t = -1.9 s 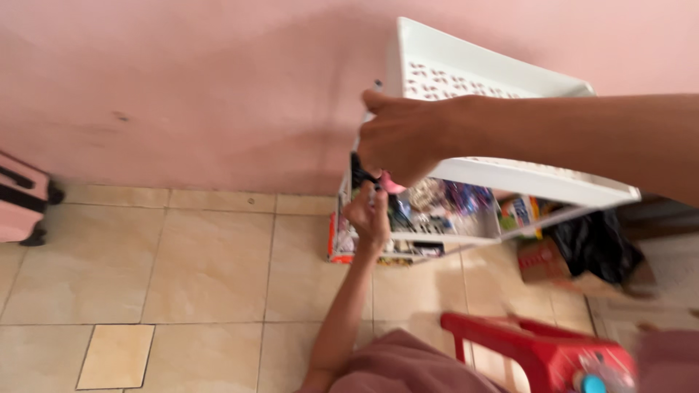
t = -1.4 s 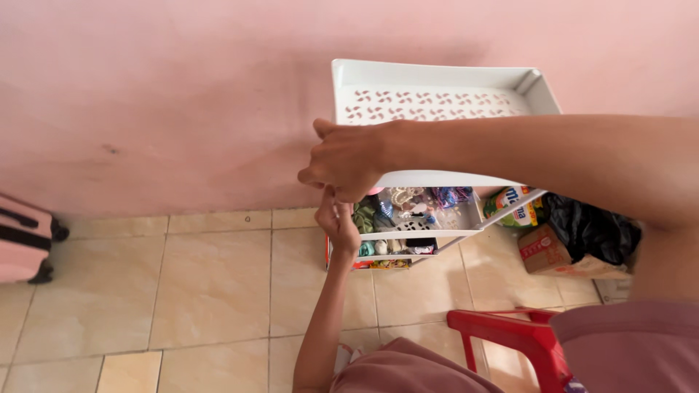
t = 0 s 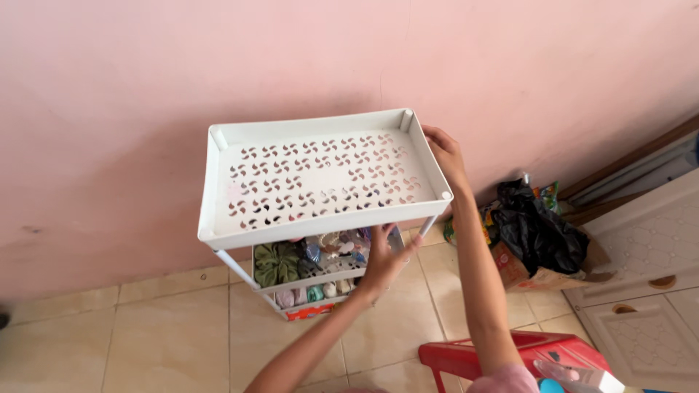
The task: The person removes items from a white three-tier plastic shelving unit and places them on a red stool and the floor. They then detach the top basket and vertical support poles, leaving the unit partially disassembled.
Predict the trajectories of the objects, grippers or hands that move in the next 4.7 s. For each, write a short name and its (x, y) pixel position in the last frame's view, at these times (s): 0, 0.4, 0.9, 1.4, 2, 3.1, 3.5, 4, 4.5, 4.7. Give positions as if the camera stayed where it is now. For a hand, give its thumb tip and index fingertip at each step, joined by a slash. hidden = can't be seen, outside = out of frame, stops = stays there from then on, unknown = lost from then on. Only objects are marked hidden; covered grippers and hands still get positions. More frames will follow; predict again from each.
clear bag of colorful hair elastics: (369, 235) (369, 235) (369, 235) (369, 235) (369, 235) (369, 235) (376, 251) (388, 277) (404, 313) (448, 339)
left hand: (411, 238)/(387, 213) (364, 223)/(367, 200) (359, 210)/(359, 193) (343, 246)/(321, 228) (230, 257)/(187, 233) (321, 286)/(319, 281) (346, 238)/(339, 224) (340, 240)/(337, 232) (401, 327)/(394, 283) (446, 353)/(449, 326)
right hand: (425, 139)/(416, 134) (396, 141)/(390, 132) (397, 138)/(391, 128) (417, 152)/(412, 142) (421, 209)/(440, 183) (377, 260)/(373, 249) (367, 230)/(368, 227) (368, 229)/(363, 221) (433, 333)/(439, 330) (478, 370)/(490, 356)

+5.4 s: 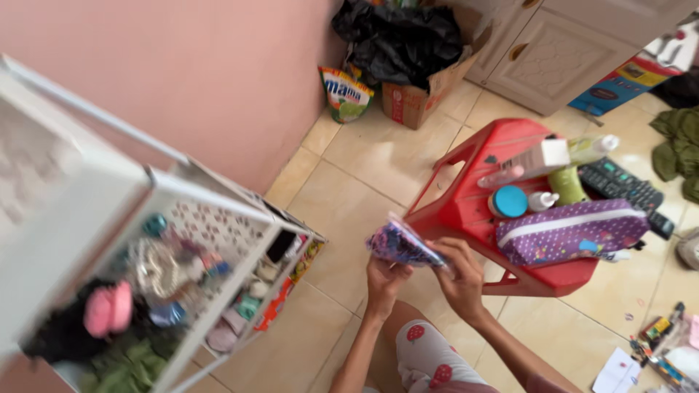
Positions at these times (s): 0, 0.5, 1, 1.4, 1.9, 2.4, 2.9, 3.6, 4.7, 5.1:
clear bag of colorful hair elastics: (404, 246) (460, 310) (547, 339) (551, 312) (565, 309) (576, 319) stops
cream claw hair clip: (158, 270) (158, 270) (158, 270) (158, 270) (158, 270) (158, 270) (158, 270) (168, 265) outside outside
clear packet with pearl and purple hair clips: hidden hidden hidden hidden hidden hidden (205, 349) (177, 308) outside outside
left hand: (413, 267)/(400, 242) (458, 323)/(439, 300) (551, 360)/(527, 329) (546, 377)/(538, 361) (538, 391)/(533, 375) outside (209, 374)/(201, 372) (155, 263)/(135, 260) outside outside/(523, 386)
right hand: (430, 261)/(433, 244) (510, 336)/(515, 314) (572, 350)/(566, 342) (566, 311)/(561, 310) (591, 309)/(604, 304) (478, 354)/(476, 351) (198, 263)/(188, 264) (178, 239)/(169, 227) outside (550, 383)/(539, 351)

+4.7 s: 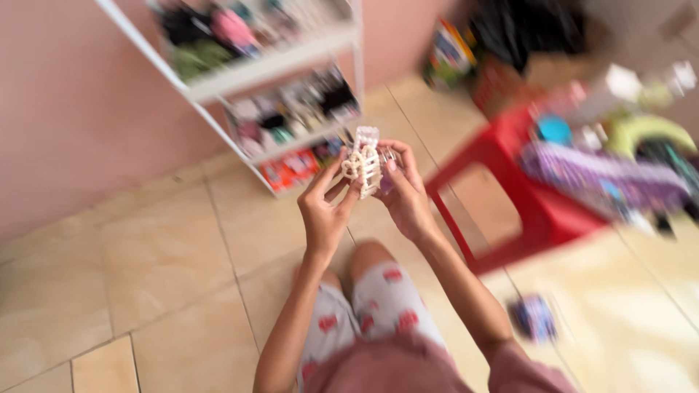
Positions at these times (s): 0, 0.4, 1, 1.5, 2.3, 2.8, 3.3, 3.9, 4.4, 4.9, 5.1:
cream claw hair clip: (359, 167) (466, 307) (488, 333) (491, 343) (493, 332) stops
clear packet with pearl and purple hair clips: (380, 158) (489, 304) (509, 352) (509, 347) stops
clear packet with red and green hair clips: (311, 50) (311, 50) (311, 50) (311, 50) (311, 50) (311, 50) (311, 50) (309, 60) outside (463, 241) (507, 291)
left hand: (360, 178)/(342, 146) (458, 313)/(461, 288) (487, 338)/(478, 330) (495, 341)/(490, 333) (323, 261)/(322, 261) (293, 276)/(297, 274) (295, 273)/(300, 278) (297, 274)/(301, 285) (299, 259)/(301, 271) (461, 262)/(449, 228) (500, 307)/(497, 282)
right hand: (390, 161)/(381, 143) (487, 304)/(494, 278) (505, 348)/(527, 341) (512, 346)/(531, 352) (463, 260)/(480, 249) (309, 43)/(299, 13) (307, 34)/(302, 26) (318, 77)/(310, 54) (319, 11)/outside (465, 255)/(473, 236) (507, 303)/(517, 287)

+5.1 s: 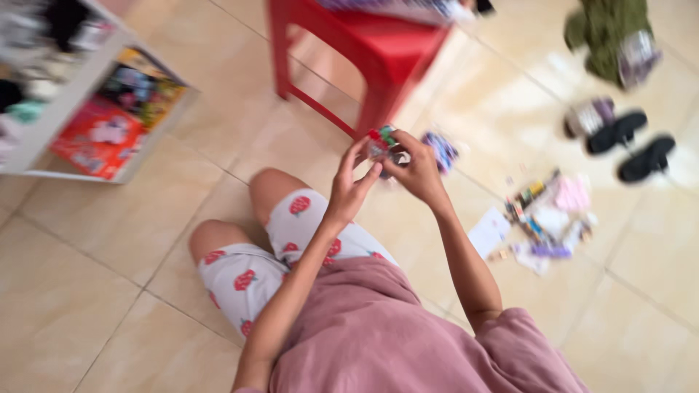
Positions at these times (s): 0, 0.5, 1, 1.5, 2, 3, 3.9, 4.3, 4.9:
clear packet with red and green hair clips: (381, 144) (433, 174) (426, 176) hidden hidden hidden hidden hidden hidden
round pink and black gadget: outside outside outside outside outside outside outside outside (408, 166)
teal claw hair clip: outside outside outside outside outside outside outside outside (431, 159)
left hand: (377, 168)/(366, 142) (425, 205)/(423, 176) (423, 190)/(414, 167) (387, 172)/(388, 163) outside outside outside outside (412, 175)/(409, 155)
right hand: (383, 159)/(386, 136) (426, 174)/(430, 170) (443, 182)/(438, 166) (430, 174)/(428, 168) (87, 43)/(71, 41) outside outside outside (414, 178)/(424, 148)

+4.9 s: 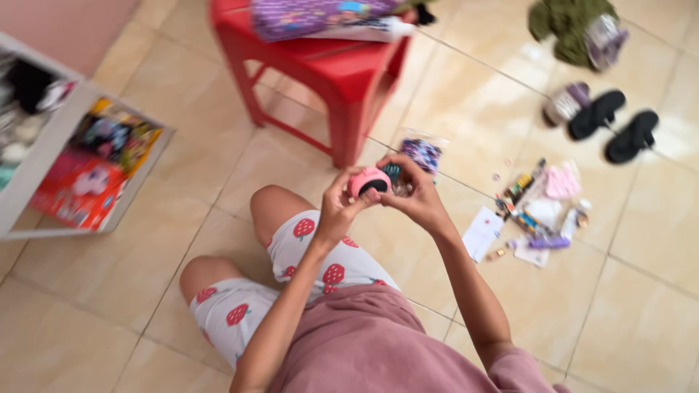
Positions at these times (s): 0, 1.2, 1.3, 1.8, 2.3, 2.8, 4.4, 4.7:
round pink and black gadget: (370, 183) (420, 186) (420, 186) (419, 184) (423, 173) (426, 175) hidden hidden
teal claw hair clip: (391, 174) (437, 185) (438, 185) (437, 185) (442, 174) hidden hidden hidden
left hand: (375, 192)/(370, 173) (418, 187)/(419, 179) (419, 190)/(420, 181) (419, 184)/(418, 175) (413, 186)/(407, 176) (419, 194)/(416, 188) outside outside
right hand: (377, 195)/(382, 164) (428, 190)/(433, 176) (427, 191)/(433, 176) (425, 189)/(433, 178) (437, 174)/(442, 166) (434, 178)/(442, 162) unknown

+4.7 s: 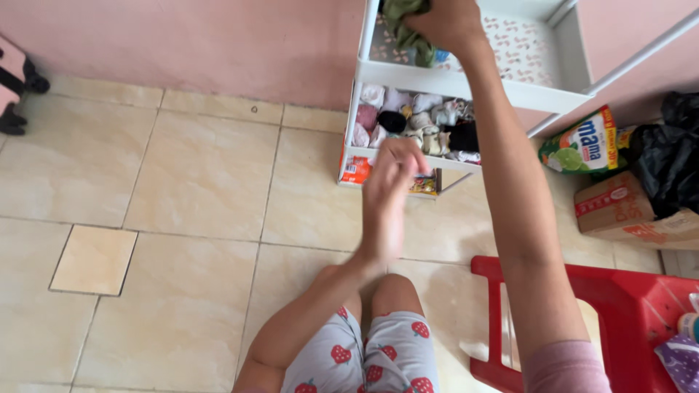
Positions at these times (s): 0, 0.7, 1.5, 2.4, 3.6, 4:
olive green satin scrunchie: (407, 24) outside (473, 49) outside (492, 34) (492, 34)
black sheer scrunchie: hidden outside (424, 36) (441, 25) (519, 13) (519, 13)
left hand: (409, 158)/(419, 164) (433, 28)/(442, 23) outside outside unknown
right hand: (407, 21)/outside outside (486, 35)/(489, 16) (494, 13)/outside unknown

